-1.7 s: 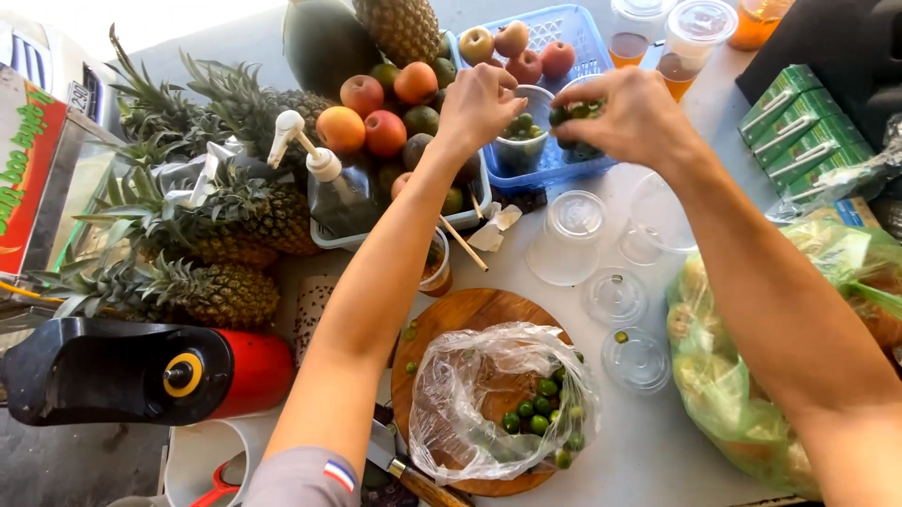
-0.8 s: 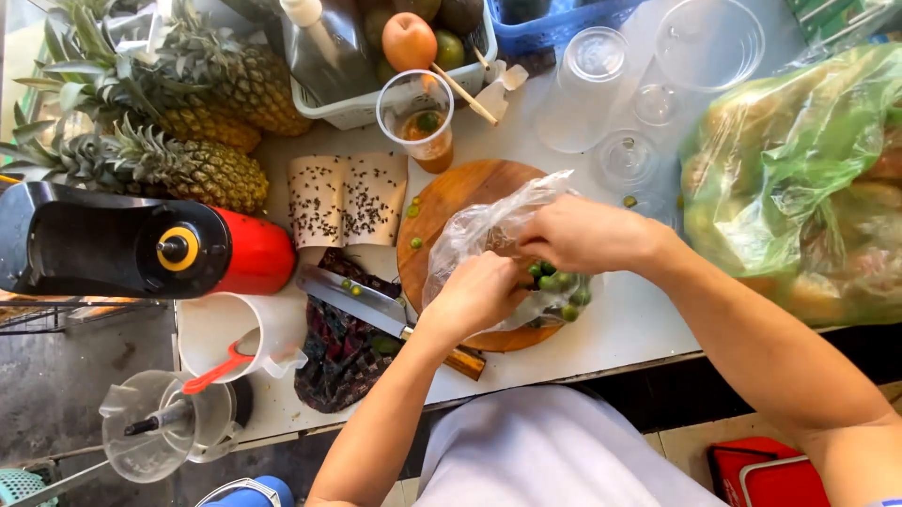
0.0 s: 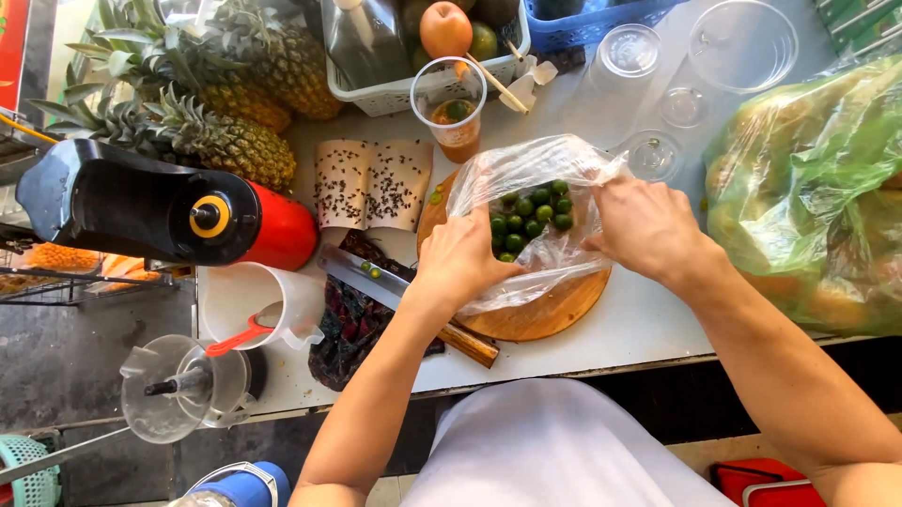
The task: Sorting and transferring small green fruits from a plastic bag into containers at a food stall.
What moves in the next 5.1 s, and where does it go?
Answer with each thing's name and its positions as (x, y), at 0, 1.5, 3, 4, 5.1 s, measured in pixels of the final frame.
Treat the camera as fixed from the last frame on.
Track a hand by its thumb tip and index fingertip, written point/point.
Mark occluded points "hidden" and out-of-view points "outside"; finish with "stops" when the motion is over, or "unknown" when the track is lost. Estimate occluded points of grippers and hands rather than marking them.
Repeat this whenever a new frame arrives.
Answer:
clear plastic bag: (528, 223) (527, 195) (519, 204) (529, 190) (529, 190)
handful of small green fruits: hidden (529, 177) (533, 207) (542, 176) outside
left hand: (520, 267)/(479, 202) (512, 186)/(510, 174) (525, 219)/(520, 191) (539, 197)/(538, 162) outside
right hand: (584, 238)/(601, 192) (545, 176)/(530, 154) (545, 221)/(521, 184) (558, 203)/(543, 168) outside

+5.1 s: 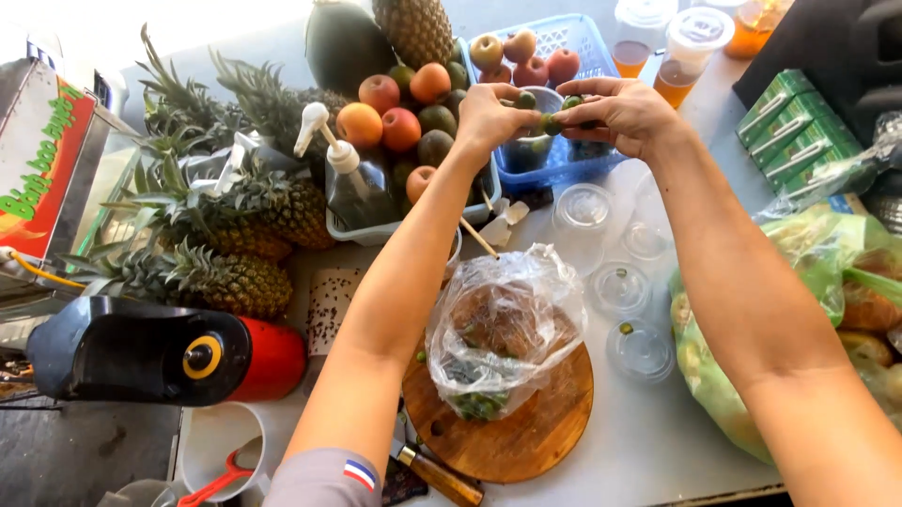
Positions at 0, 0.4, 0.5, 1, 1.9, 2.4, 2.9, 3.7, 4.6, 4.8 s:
clear plastic bag: (503, 331) (503, 331) (503, 331) (503, 331) (490, 348) (507, 374) (506, 385) (516, 387) stops
handful of small green fruits: (550, 113) (524, 119) (523, 125) (532, 123) stops
handful of small green fruits: hidden hidden hidden hidden hidden hidden hidden (502, 402) (521, 433) (519, 430)
left hand: (536, 119)/(526, 100) (513, 123)/(522, 101) (509, 116)/(514, 98) (522, 323)/(523, 315) (466, 413)/(461, 393) (474, 448)/(458, 401) (474, 448)/(460, 415) (475, 442)/(470, 409) (479, 436)/(492, 411) (479, 425)/(487, 401)
right hand: (564, 114)/(558, 93) (531, 125)/(517, 99) (529, 130)/(514, 106) (533, 186)/(524, 181) (486, 407)/(473, 380) (503, 425)/(488, 385) (494, 444)/(492, 402) (504, 416)/(490, 384) (526, 451)/(505, 428) (526, 448)/(502, 421)

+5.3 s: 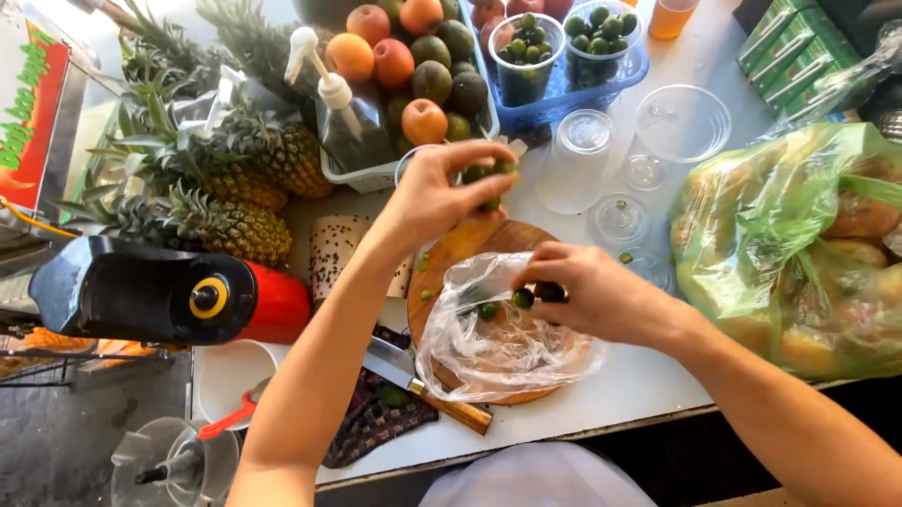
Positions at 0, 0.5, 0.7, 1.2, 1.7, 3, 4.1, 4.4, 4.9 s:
clear plastic bag: (505, 331) (505, 331) (505, 331) (505, 331) (505, 331) (515, 310) (514, 321) (508, 310) (503, 305)
handful of small green fruits: (486, 180) (531, 42) (522, 37) (521, 42) (521, 42) hidden hidden hidden hidden
handful of small green fruits: (538, 294) (593, 57) (566, 11) (534, 24) (529, 32) hidden hidden hidden hidden
handful of small green fruits: hidden hidden hidden hidden hidden (470, 312) (492, 296) (524, 72) (527, 53)
left hand: (512, 179)/(521, 162) (540, 24)/(529, 16) (531, 25)/(517, 17) (505, 14)/(504, 16) (499, 78)/(496, 64) (464, 319)/(453, 310) (452, 300)/(450, 284) (472, 308)/(468, 285) (470, 302)/(466, 278)
right hand: (533, 312)/(515, 289) (569, 73)/(572, 43) (549, 22)/outside (537, 33)/(529, 16) (545, 22)/(539, 16) (491, 323)/(480, 306) (495, 311)/(478, 283) (509, 93)/(515, 66) (505, 59)/(523, 39)

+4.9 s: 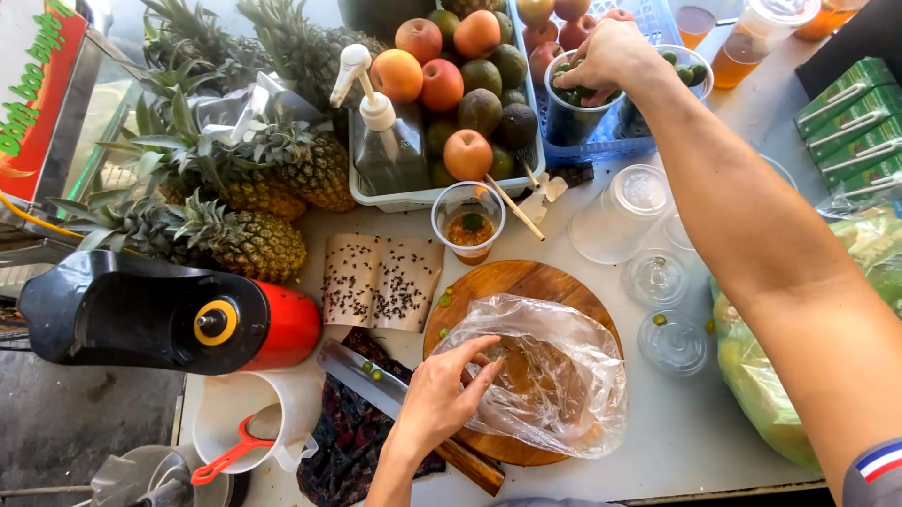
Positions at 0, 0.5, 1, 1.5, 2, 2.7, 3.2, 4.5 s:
clear plastic bag: (533, 373) (538, 377) (539, 373) (534, 391) (533, 403) outside outside outside
left hand: (499, 369)/(495, 337) (502, 368)/(502, 338) (478, 357)/(473, 333) (493, 410)/(432, 343) (579, 504)/(556, 456) outside outside outside
right hand: (559, 88)/(581, 68) (583, 42)/(601, 36) (618, 31)/(619, 25) (592, 396)/(611, 300) (550, 473)/(557, 409) outside outside outside

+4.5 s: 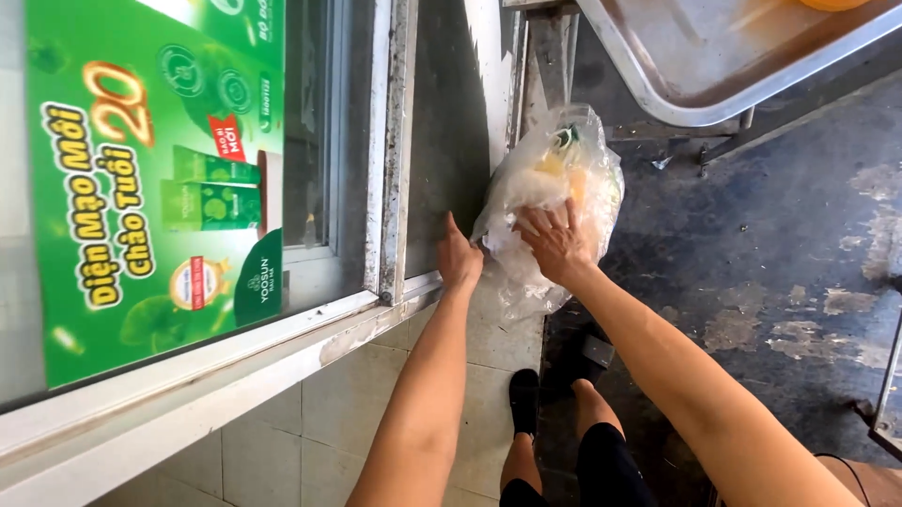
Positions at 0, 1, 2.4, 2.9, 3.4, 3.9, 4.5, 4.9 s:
clear bin liner full of rubbish: (550, 208) (672, 284) hidden hidden hidden hidden hidden hidden
left hand: (472, 239)/(458, 222) (615, 411)/(626, 379) unknown
right hand: (535, 253)/(512, 226) (742, 440)/(746, 400) unknown

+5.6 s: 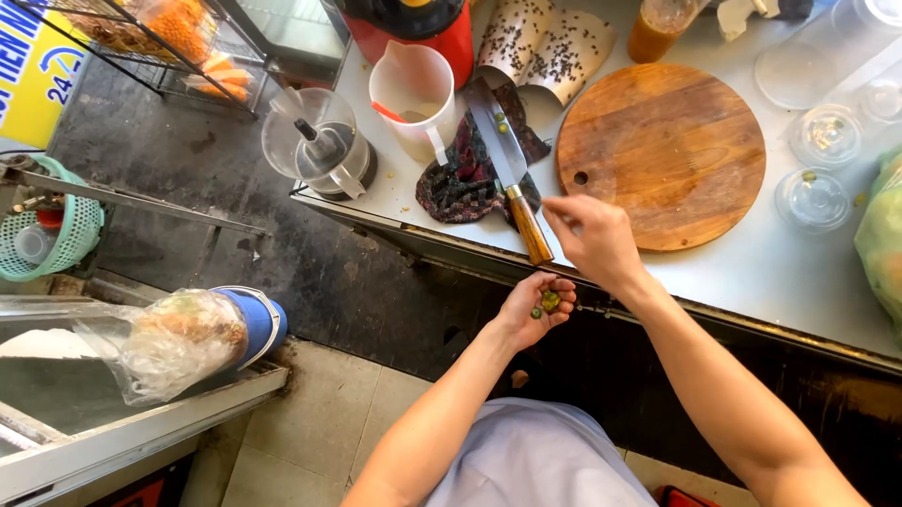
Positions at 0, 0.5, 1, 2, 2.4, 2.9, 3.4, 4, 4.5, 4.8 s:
bunch of green fruit scraps: (547, 301) (505, 306) (509, 294) (603, 305) (601, 311) (608, 303) (756, 285) (595, 301) (496, 310) (447, 315)
left hand: (551, 274)/(567, 286) (503, 278)/(522, 285) (510, 261)/(529, 274) (616, 272)/(626, 292) (610, 279)/(624, 296) (630, 271)/(635, 292) (770, 226)/(795, 272) (841, 240)/(832, 203) (661, 215)/(668, 189) (318, 377)/(343, 338)
right hand: (548, 214)/(545, 200) (499, 122)/(509, 111) (540, 125)/(542, 121) (688, 293)/(687, 273) (668, 299)/(668, 278) (684, 288)/(683, 276) (772, 262)/(742, 243) (898, 228)/(875, 214) (627, 203)/(614, 209) (429, 289)/(423, 302)

